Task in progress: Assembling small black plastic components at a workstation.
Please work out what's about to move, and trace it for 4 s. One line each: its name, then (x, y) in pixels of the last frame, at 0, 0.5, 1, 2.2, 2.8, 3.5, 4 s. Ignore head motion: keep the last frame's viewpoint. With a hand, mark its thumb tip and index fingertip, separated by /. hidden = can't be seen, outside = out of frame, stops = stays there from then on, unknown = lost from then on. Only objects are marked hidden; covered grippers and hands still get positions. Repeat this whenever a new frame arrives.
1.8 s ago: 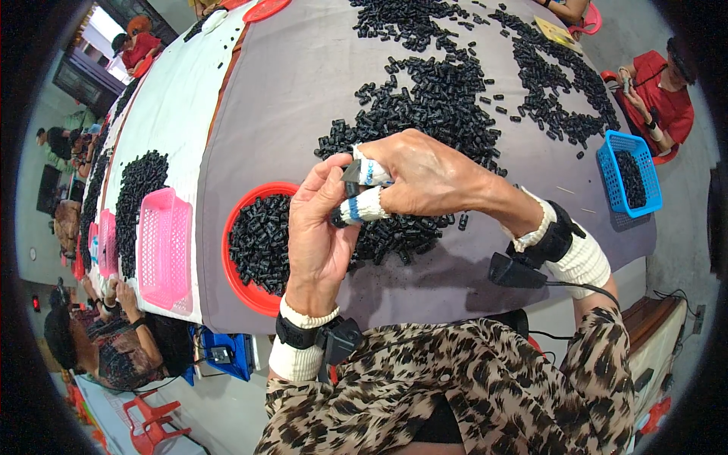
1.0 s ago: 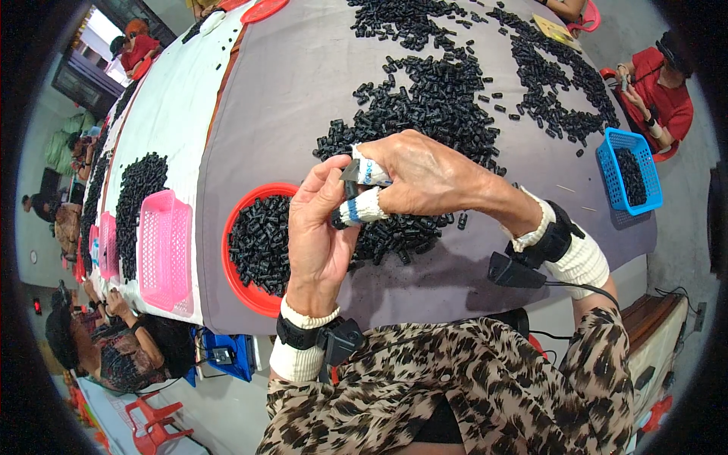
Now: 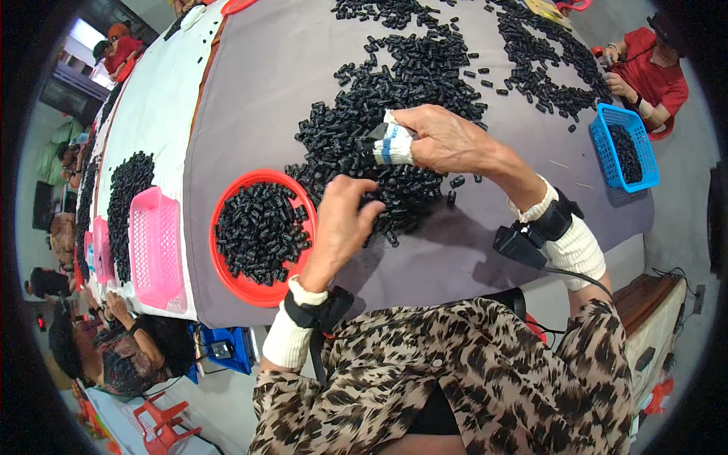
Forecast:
small metal trimming knife: (378, 132) (388, 143) (344, 134) (308, 142) (313, 143) (322, 137) (324, 142)
small black plastic part: hidden hidden (310, 155) (309, 160) (317, 160) (321, 158) (325, 161)
left hand: (376, 204)/(371, 186) (380, 198)/(380, 192) (301, 161)/(305, 136) (284, 160)/(298, 136) (292, 154)/(309, 134) (294, 155)/(314, 128) (301, 157)/(321, 129)
right hand: (403, 146)/(399, 145) (412, 160)/(408, 156) (340, 177)/(353, 150) (314, 183)/(334, 152) (327, 172)/(332, 156) (327, 190)/(341, 156) (329, 194)/(347, 158)

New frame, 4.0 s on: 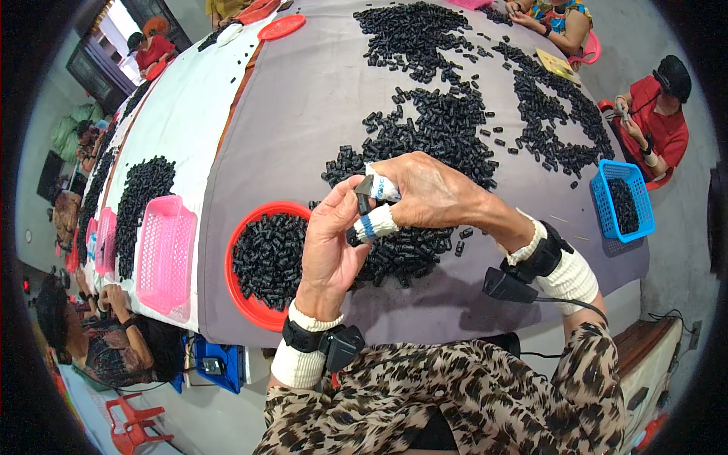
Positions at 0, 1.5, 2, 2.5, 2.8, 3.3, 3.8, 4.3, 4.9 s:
small metal trimming knife: (365, 185) (362, 199) (367, 195) (368, 201) (375, 190) (374, 185) (381, 180) (371, 194) (369, 200)
left hand: (343, 195)/(361, 174) (350, 206)/(360, 182) (353, 197)/(363, 182) (354, 198)/(362, 182) (349, 198)/(362, 179) (362, 199)/(366, 183) (346, 192)/(363, 182) (343, 194)/(363, 184) (343, 204)/(362, 187)
right hand: (365, 231)/(382, 202) (365, 226)/(381, 202) (367, 229)/(380, 210) (368, 227)/(378, 211) (373, 230)/(384, 212) (377, 222)/(382, 202) (378, 219)/(392, 196) (371, 237)/(386, 208) (369, 243)/(389, 216)

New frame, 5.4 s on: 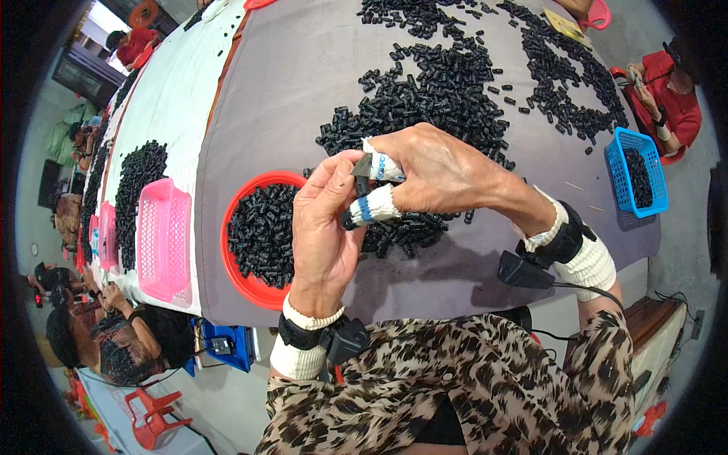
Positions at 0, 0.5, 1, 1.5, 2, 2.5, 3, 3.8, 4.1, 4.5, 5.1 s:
small metal trimming knife: (363, 165) (364, 162) (363, 160) (369, 161) (367, 152) (368, 153) (361, 166) (367, 162) (368, 152) (375, 147) (396, 149)
small black plastic part: (361, 184) (362, 183) (361, 182) (356, 177) (353, 167) (354, 175) (358, 185) (360, 182) (354, 178) (356, 176) (366, 175)
left hand: (337, 170)/(355, 155) (336, 166)/(354, 153) (336, 165)/(354, 152) (327, 163)/(351, 150) (342, 167)/(352, 148) (324, 166)/(347, 150) (330, 171)/(351, 154) (330, 170)/(354, 156) (319, 171)/(341, 156) (335, 184)/(340, 164) (350, 184)/(360, 163)
right hand: (364, 213)/(384, 182) (367, 206)/(386, 178) (371, 199)/(384, 177) (368, 208)/(379, 182) (366, 197)/(381, 172) (364, 199)/(384, 172) (371, 208)/(385, 185) (368, 208)/(385, 185) (370, 199)/(385, 171) (373, 184)/(386, 164) (379, 185)/(392, 167)

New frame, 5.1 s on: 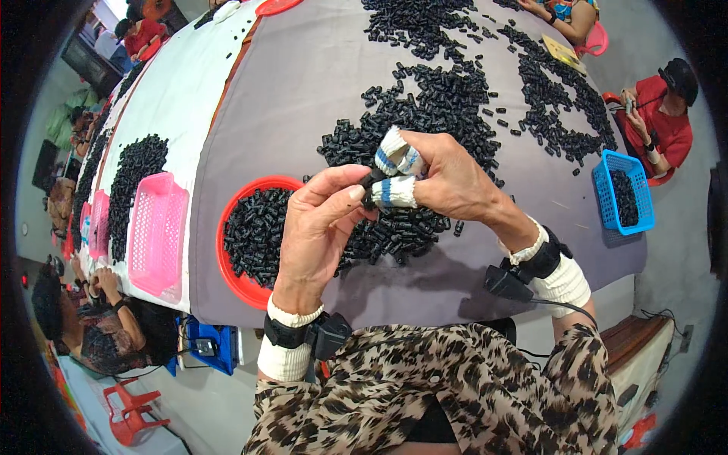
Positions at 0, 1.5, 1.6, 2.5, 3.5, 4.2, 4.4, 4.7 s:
small metal trimming knife: (396, 160) (365, 169) (365, 169) (365, 183) (363, 185) (374, 167) (375, 165) (381, 162)
small black plastic part: (367, 182) (358, 186) (358, 186) (360, 195) (356, 180) (366, 182) stops
left hand: (353, 189)/(362, 171) (342, 177)/(355, 161) (342, 178)/(355, 161) (344, 176)/(355, 162) (341, 177)/(354, 163) (354, 179)/(358, 160) stops
right hand: (379, 191)/(391, 176) (368, 210)/(376, 188) (369, 209)/(376, 189) (370, 208)/(382, 199) (365, 215)/(374, 193) (364, 210)/(379, 187) (367, 206)/(381, 186) (371, 205)/(381, 180)

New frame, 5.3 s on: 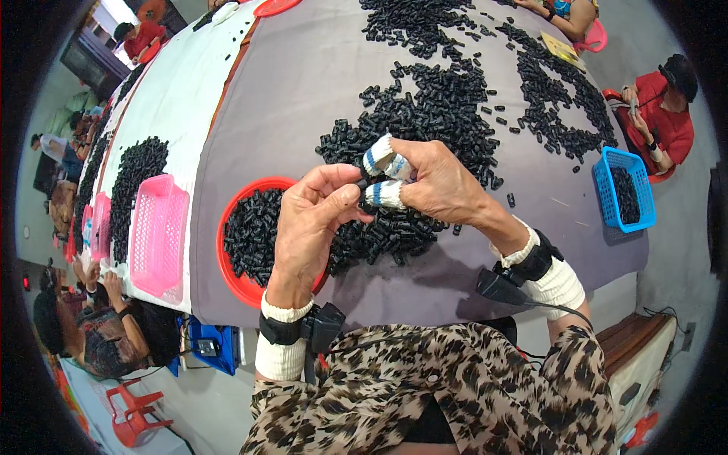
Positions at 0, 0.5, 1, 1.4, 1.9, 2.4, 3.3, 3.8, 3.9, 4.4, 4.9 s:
small metal trimming knife: (387, 166) (403, 131) (416, 163) (398, 149) (342, 147) (338, 139) (358, 134) (368, 130) (362, 144) (353, 152) (353, 155)
small black plastic part: hidden hidden hidden (342, 163) (323, 172) (323, 170) (340, 163) (339, 168) (336, 165) (345, 168) (349, 172)
left hand: (352, 181)/(357, 171) (273, 206)/(271, 196) (370, 185)/(362, 177) (326, 156)/(341, 143) (302, 168)/(319, 148) (307, 163)/(314, 150) (322, 162)/(336, 138) (330, 166)/(343, 144) (321, 164)/(336, 140) (318, 164)/(340, 145) (325, 166)/(344, 144)
right hand: (377, 190)/(378, 175) (425, 156)/(415, 157) (434, 175)/(424, 178) (386, 174)/(398, 168) (328, 202)/(345, 169) (327, 188)/(347, 154) (347, 175)/(362, 142) (354, 180)/(367, 154) (351, 192)/(371, 160) (353, 202)/(369, 173) (356, 201)/(373, 173)

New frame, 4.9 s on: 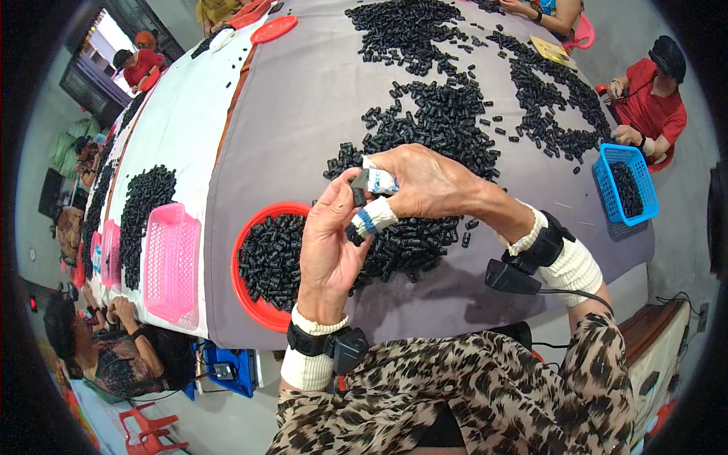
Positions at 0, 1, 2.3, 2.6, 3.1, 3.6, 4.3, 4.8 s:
small metal trimming knife: (361, 180) (367, 176) (380, 180) (373, 186) (371, 191) (372, 189) (372, 194) (378, 186)
small black plastic part: (358, 196) (360, 193) (369, 196) (369, 203) (370, 207) (370, 206) (371, 210) (368, 202)
left hand: (335, 192)/(352, 170) (340, 193)/(351, 173) (347, 187)/(360, 172) (345, 191)/(361, 174) (349, 193)/(362, 176) (349, 192)/(363, 176) (350, 196)/(360, 179) (342, 189)/(361, 177)
right hand: (367, 224)/(381, 196) (367, 218)/(380, 190) (376, 218)/(385, 196) (376, 222)/(388, 201) (379, 222)/(387, 206) (376, 224)/(388, 204) (380, 225)/(388, 208) (383, 222)/(386, 206)

